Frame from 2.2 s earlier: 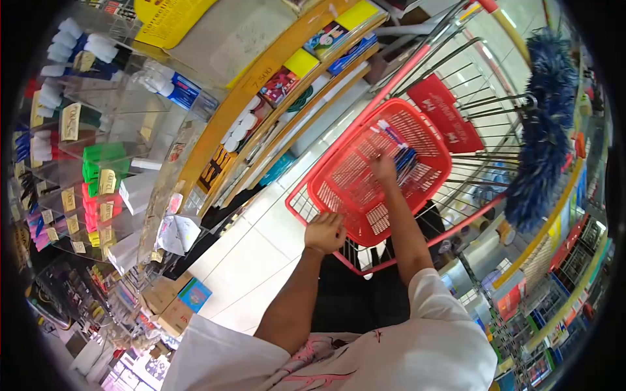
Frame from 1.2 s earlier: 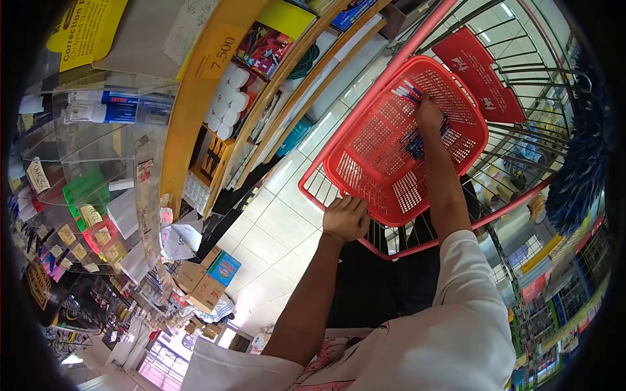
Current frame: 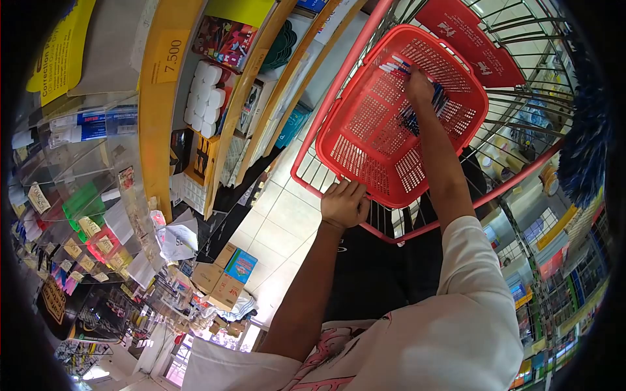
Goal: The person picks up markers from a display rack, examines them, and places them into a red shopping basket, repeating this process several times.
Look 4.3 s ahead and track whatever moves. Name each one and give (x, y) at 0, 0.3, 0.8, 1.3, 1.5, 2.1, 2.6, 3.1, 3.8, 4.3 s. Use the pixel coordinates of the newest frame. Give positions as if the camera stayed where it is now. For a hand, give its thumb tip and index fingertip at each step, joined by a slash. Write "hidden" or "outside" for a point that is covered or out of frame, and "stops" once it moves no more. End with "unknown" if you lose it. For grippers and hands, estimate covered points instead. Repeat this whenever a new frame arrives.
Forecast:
red marker with white cap: (398, 75) (395, 80) (407, 122) (431, 301) (308, 376) (242, 371) (169, 373) hidden (37, 251) hidden
left hand: (362, 196)/(363, 190) (361, 196)/(362, 190) (363, 196)/(360, 192) (318, 262)/(338, 223) outside/(229, 374) (186, 372)/(196, 361) (107, 346)/(107, 329) unknown
right hand: (408, 77)/(411, 69) (407, 83)/(409, 78) (411, 130)/(405, 134) (424, 326)/(432, 297) (350, 368)/(350, 352) (258, 371)/(266, 354) (321, 361)/(319, 345) (441, 284)/(435, 276) (418, 284)/(413, 270) (439, 271)/(434, 260)

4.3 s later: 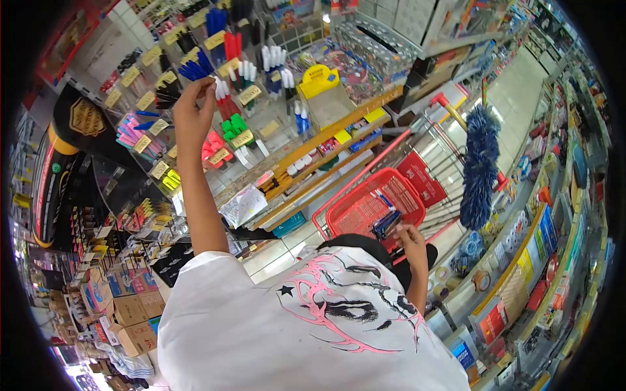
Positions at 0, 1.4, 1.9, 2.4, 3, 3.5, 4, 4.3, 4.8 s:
red marker with white cap: (379, 200) (378, 196) (367, 207) (363, 220) (389, 214) (362, 202) (348, 193) (343, 193) (350, 198)
left hand: (216, 90)/(214, 83) (342, 233)/(343, 230) (342, 233)/(343, 230) (342, 234)/(342, 231) (356, 217)/(357, 214) (354, 195)/(356, 190) (328, 175)/(329, 173) (323, 174)/(325, 169) (334, 182)/(332, 180)
right hand: (399, 228)/(396, 230) (375, 204)/(381, 199) (369, 207)/(370, 204) (360, 222)/(363, 214) (385, 219)/(393, 213) (363, 211)/(372, 204) (360, 209)/(370, 204) (356, 213)/(363, 206) (364, 211)/(363, 210)

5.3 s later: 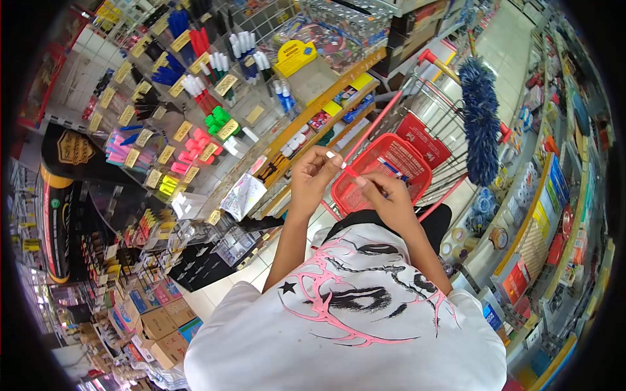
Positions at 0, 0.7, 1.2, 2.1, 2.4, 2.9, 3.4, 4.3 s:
red marker with white cap: (352, 172) (235, 123) (164, 86) (186, 66) (196, 66) (197, 71) (198, 75) (194, 96)
left hand: (340, 160)/(337, 159) (203, 114)/(206, 109) (135, 88)/(135, 81) (162, 57)/(162, 52) (174, 55)/(173, 50) (180, 59)/(178, 54) (177, 61)/(174, 57) (181, 89)/(178, 84)
right hand: (360, 182)/(357, 185) (381, 189)/(380, 198) (382, 196)/(381, 202) (384, 199)/(382, 202) (386, 202)/(383, 204) (385, 202)/(383, 204) (384, 205)/(382, 207) (384, 209)/(382, 210)

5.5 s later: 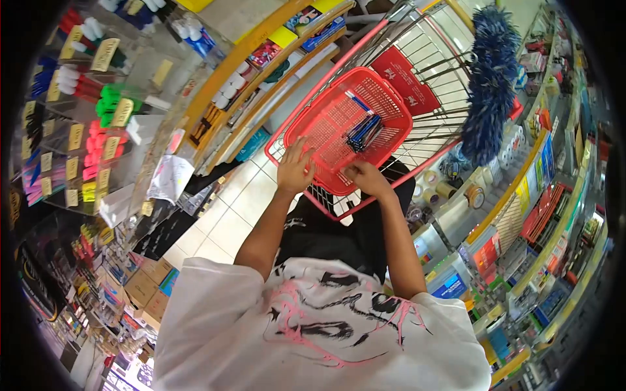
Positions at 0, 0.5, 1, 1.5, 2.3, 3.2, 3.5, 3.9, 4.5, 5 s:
blue marker with white cap: (357, 103) (355, 99) (348, 108) (339, 121) (343, 173) (301, 216) (289, 236) (298, 234) (256, 207) (263, 212)
left hand: (312, 164)/(314, 150) (306, 164)/(312, 153) (307, 165)/(312, 154) (308, 168)/(311, 159) (318, 167)/(317, 161) (289, 173)/(298, 147) (281, 191)/(289, 157) (286, 182)/(294, 148) (230, 158)/(232, 124) (231, 162)/(216, 111)
right hand: (345, 170)/(349, 170) (361, 109)/(365, 105) (357, 109)/(358, 108) (338, 135)/(346, 127) (343, 171)/(348, 173) (312, 205)/(321, 205) (303, 224)/(312, 223) (299, 209)/(301, 207) (291, 220)/(287, 213) (297, 223)/(296, 216)

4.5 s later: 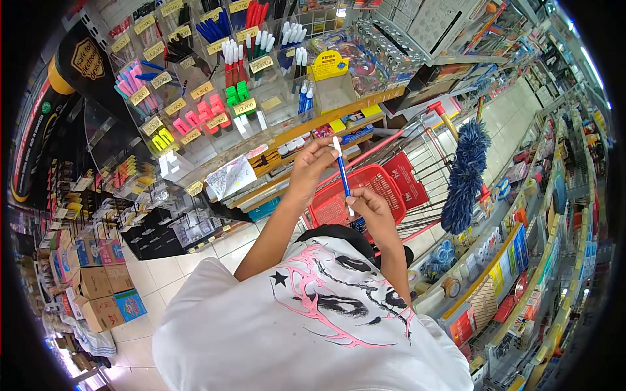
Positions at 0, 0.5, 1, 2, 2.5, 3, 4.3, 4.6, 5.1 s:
blue marker with white cap: (343, 176) (348, 176) (266, 12) (286, 33) (287, 37) hidden hidden hidden hidden
blue marker with white cap: (367, 196) (367, 196) (367, 196) (367, 196) (367, 196) (367, 196) (362, 197) (356, 196) (357, 206)
left hand: (335, 153)/(338, 141) (341, 150)/(339, 130) (257, 3)/outside (285, 26)/(288, 18) (283, 28)/(284, 23) (320, 98)/(328, 88) (323, 221)/(328, 216) (324, 224)/(328, 219) (339, 215)/(339, 215)
right hand: (349, 199)/(345, 199) (351, 203)/(349, 202) (358, 208)/(356, 214) (354, 211)/(350, 214) (354, 213)/(349, 216) (363, 216)/(359, 221) (366, 200)/(370, 199) (362, 197)/(365, 194) (360, 214)/(360, 213)

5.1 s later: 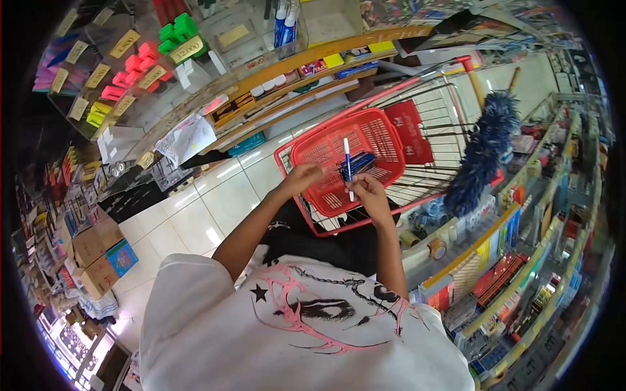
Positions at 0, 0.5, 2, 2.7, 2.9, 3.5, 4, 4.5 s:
blue marker with white cap: (348, 169) (348, 201) (358, 173) (368, 206) (368, 213) (358, 183) (344, 161) outside
left hand: (325, 177)/(325, 175) (346, 176)/(355, 167) (351, 143)/(357, 129) (366, 177)/(370, 164) (367, 187)/(372, 177) (351, 158)/(360, 147) (327, 126)/(339, 109) outside
right hand: (351, 184)/(351, 181) (350, 219)/(352, 213) (361, 201)/(355, 197) (365, 205)/(357, 208) (369, 200)/(358, 206) (361, 202)/(354, 200) (360, 206)/(354, 207) (361, 208)/(359, 213)

